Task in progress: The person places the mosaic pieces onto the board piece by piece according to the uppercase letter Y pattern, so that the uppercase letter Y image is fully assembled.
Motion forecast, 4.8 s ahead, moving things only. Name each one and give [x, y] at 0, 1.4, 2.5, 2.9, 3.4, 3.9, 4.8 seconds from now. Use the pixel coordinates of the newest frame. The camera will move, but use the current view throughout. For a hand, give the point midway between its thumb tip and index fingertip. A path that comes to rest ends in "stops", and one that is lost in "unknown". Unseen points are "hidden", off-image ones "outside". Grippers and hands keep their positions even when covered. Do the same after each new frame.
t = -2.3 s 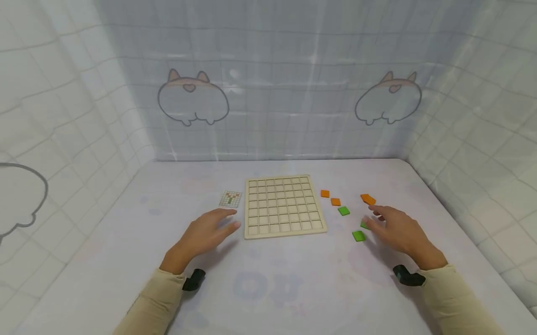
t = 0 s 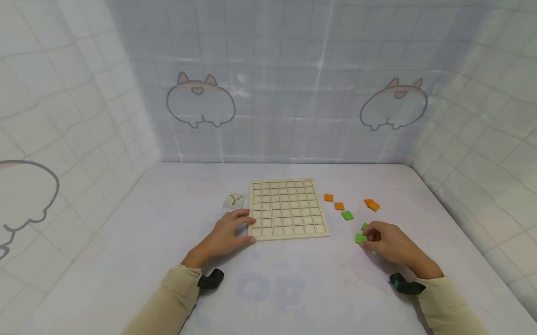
green square mosaic tile: [361, 239] [363, 227] [337, 221] [322, 214] [301, 211] [290, 215] [287, 220]
right hand: [356, 243] [356, 230] [330, 220] [315, 214] [295, 210] [284, 214] [281, 219]

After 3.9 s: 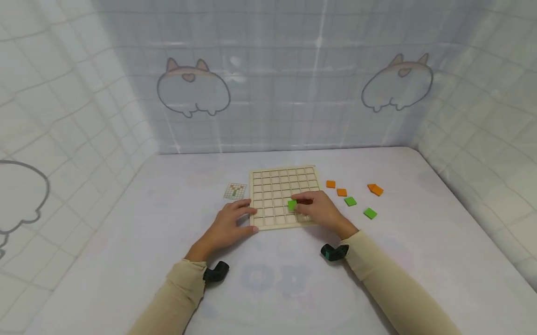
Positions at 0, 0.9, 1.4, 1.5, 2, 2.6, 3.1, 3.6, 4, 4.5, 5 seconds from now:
right hand: [286, 204] [283, 208] [283, 208] [283, 209] [285, 207] [344, 205] [368, 202] [364, 212] [364, 215] [361, 211] [357, 206]

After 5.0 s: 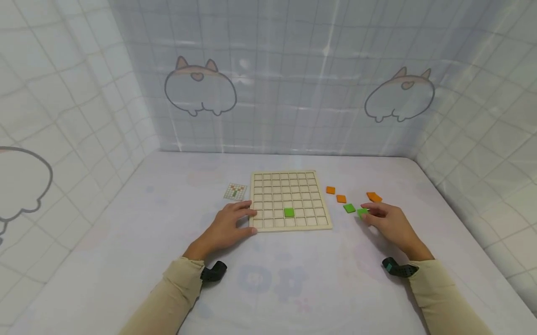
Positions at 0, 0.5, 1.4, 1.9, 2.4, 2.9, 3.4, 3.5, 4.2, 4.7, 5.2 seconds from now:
green square mosaic tile: [362, 212] [354, 207] [317, 195] [317, 197] [311, 197] [296, 199] [293, 201] stops
right hand: [356, 212] [347, 207] [311, 196] [310, 199] [304, 198] [289, 198] [285, 202] [285, 202] [282, 204] [282, 202] [298, 200]

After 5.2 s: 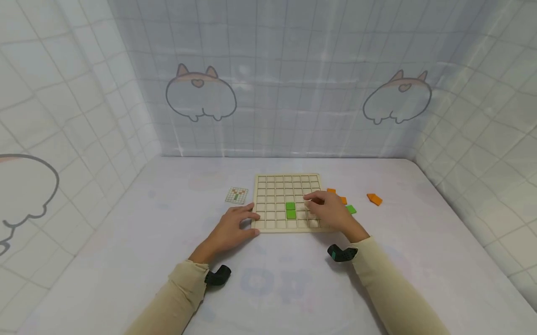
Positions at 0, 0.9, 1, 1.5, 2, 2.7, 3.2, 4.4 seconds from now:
green square mosaic tile: [352, 209] [352, 209] [352, 209] [352, 209] [349, 209] [350, 210] [347, 210] [337, 206]
right hand: [298, 202] [354, 205] [354, 205] [349, 210] [345, 211] [346, 211] [342, 208] [331, 206]

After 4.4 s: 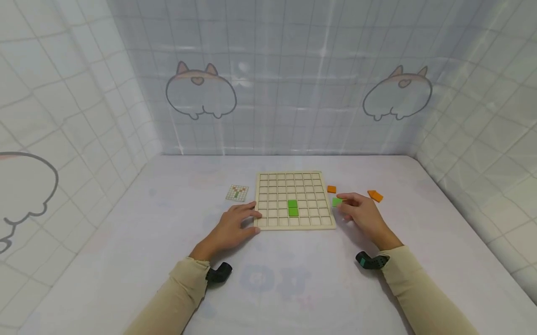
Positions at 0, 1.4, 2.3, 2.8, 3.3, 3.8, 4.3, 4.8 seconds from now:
green square mosaic tile: [337, 202] [314, 198] [299, 195] [297, 195] stops
right hand: [332, 202] [307, 199] [293, 195] stops

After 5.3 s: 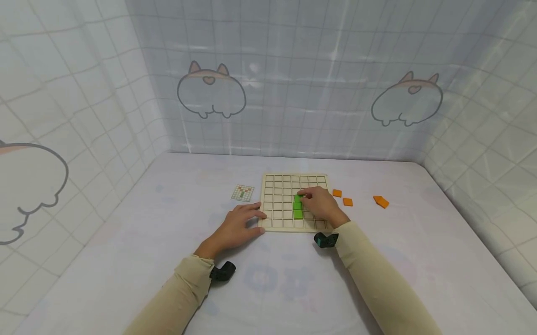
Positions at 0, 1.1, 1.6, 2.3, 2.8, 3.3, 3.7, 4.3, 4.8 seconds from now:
right hand: [293, 197] [293, 198] [296, 195] [332, 188] [346, 193] [343, 201] [342, 202] [342, 196] [341, 194]

